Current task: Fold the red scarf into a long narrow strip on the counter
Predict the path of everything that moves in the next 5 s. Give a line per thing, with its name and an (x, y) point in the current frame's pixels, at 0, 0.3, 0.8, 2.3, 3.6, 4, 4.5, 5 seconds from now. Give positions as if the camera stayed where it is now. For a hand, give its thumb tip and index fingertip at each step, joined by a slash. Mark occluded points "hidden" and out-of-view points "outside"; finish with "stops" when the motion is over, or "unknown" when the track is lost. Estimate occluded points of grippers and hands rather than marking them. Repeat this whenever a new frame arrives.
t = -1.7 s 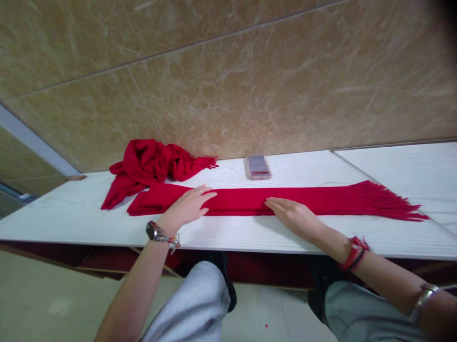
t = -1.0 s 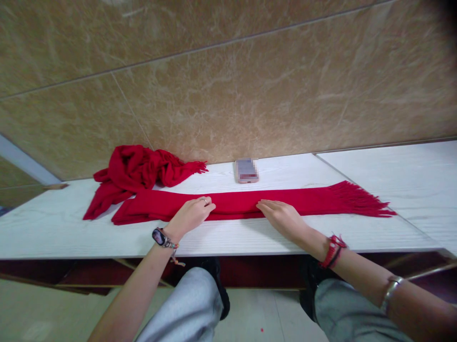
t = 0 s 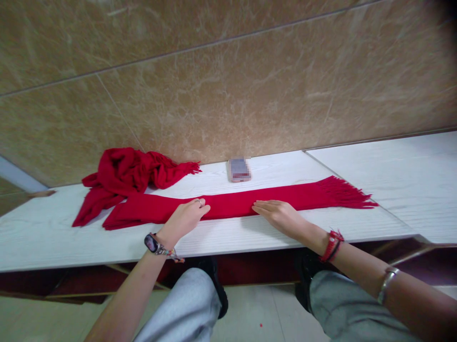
left hand: (199, 212)/(206, 213) (198, 212)/(206, 214) (195, 214)/(204, 217) (248, 226)/(249, 209) (253, 205)/(256, 194) (285, 208)/(284, 200) (281, 204)/(287, 205) (283, 207)/(288, 209)
right hand: (262, 212)/(252, 209) (263, 211)/(251, 210) (263, 212)/(253, 212) (296, 216)/(287, 199) (331, 190)/(320, 182) (334, 203)/(315, 199) (329, 201)/(317, 201) (335, 202)/(322, 205)

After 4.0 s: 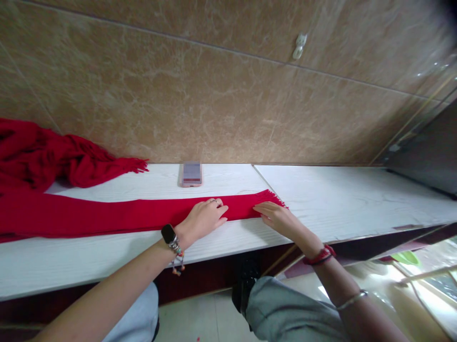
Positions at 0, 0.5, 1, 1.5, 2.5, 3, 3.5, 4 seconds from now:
left hand: (225, 219)/(227, 210) (223, 214)/(228, 215) (223, 217)/(228, 219) (225, 218)/(229, 219) (244, 227)/(251, 217) stops
right hand: (264, 214)/(252, 210) (261, 212)/(253, 212) (264, 214)/(256, 215) (264, 210)/(257, 213) (274, 208)/(260, 207) (274, 206)/(270, 202) (266, 199)/(264, 199) (264, 207)/(257, 206)

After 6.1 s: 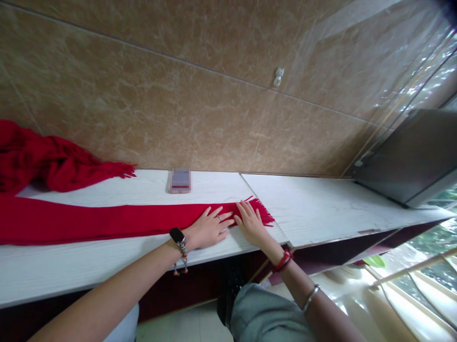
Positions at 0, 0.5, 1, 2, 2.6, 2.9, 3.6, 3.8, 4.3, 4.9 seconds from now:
red fringed scarf strip: (156, 219) (156, 220) (159, 220) (168, 221) (173, 222) (176, 218) stops
left hand: (228, 233)/(236, 222) (227, 233)/(236, 222) (228, 234)/(237, 221) (161, 225)/(166, 211) (188, 223)/(188, 210) (210, 221)/(208, 209) (164, 228)/(173, 216) (160, 226)/(172, 219) (156, 219)/(170, 213) (155, 225)/(160, 225)
right hand: (240, 214)/(238, 202) (251, 220)/(249, 195) (266, 223)/(255, 201) (193, 224)/(189, 212) (216, 222)/(209, 210) (234, 218)/(226, 207) (211, 218)/(199, 214) (202, 225)/(192, 223) (213, 220)/(201, 219) (215, 223)/(211, 224)

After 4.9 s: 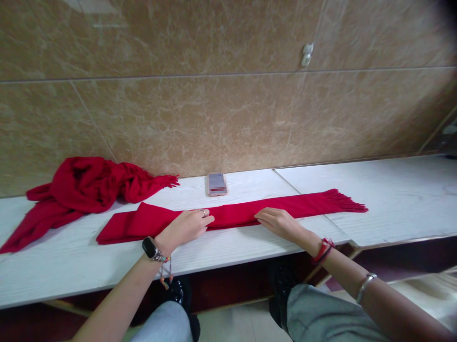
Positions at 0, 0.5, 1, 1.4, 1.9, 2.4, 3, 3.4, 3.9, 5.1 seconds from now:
left hand: (204, 225)/(208, 224) (202, 222)/(208, 224) (203, 221)/(209, 224) (203, 221)/(209, 223) (189, 223)/(207, 220) (192, 231)/(212, 220) (204, 226)/(218, 221) (207, 228)/(216, 223) (205, 227)/(213, 226) (217, 223)/(219, 209)
right hand: (259, 220)/(254, 222) (259, 222)/(256, 224) (259, 221)/(258, 224) (261, 220)/(260, 225) (261, 221)/(258, 224) (261, 221)/(257, 224) (247, 221)/(240, 220) (237, 222)/(235, 223) (238, 222)/(235, 224) (239, 219)/(234, 207)

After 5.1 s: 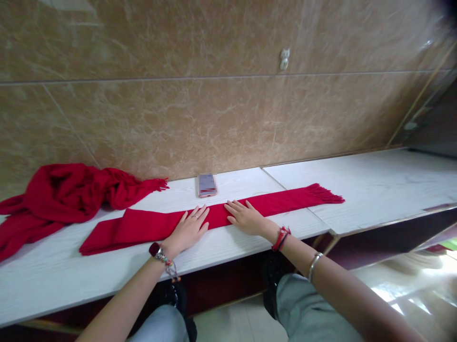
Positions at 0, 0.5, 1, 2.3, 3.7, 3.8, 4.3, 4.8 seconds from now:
red fringed scarf strip: (216, 216) (216, 216) (231, 210) (214, 215) stops
left hand: (207, 224)/(209, 210) (204, 224)/(207, 211) (228, 214)/(227, 202) (142, 220)/(143, 207) (98, 241)/(98, 223) (97, 242)/(98, 223) (3, 261)/(6, 236) unknown
right hand: (229, 218)/(224, 207) (292, 203)/(282, 199) (276, 196)/(271, 187) (178, 236)/(176, 220) (177, 243)/(176, 224) stops

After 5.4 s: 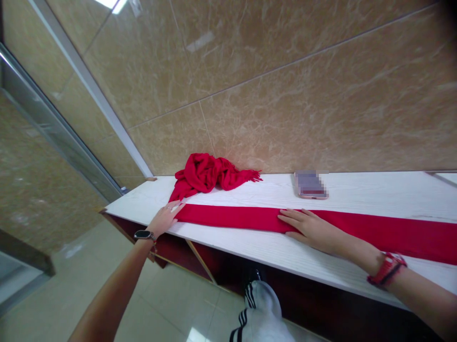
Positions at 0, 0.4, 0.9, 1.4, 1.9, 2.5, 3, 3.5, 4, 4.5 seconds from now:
left hand: (176, 218)/(186, 206) (180, 216)/(193, 210) (177, 213)/(187, 204) (178, 217)/(191, 212) (187, 218)/(192, 215) (199, 219)/(203, 215) (196, 216)/(200, 216) (193, 222)/(198, 221) (210, 215)/(213, 207) (229, 210)/(231, 200)
right hand: (284, 233)/(275, 218) (288, 226)/(272, 220) (293, 220)/(273, 213) (294, 227)/(273, 221) (254, 227)/(246, 222) (226, 221)/(224, 224) (226, 221)/(224, 223) (225, 224)/(219, 220) (221, 231)/(218, 219) (242, 221)/(243, 206)

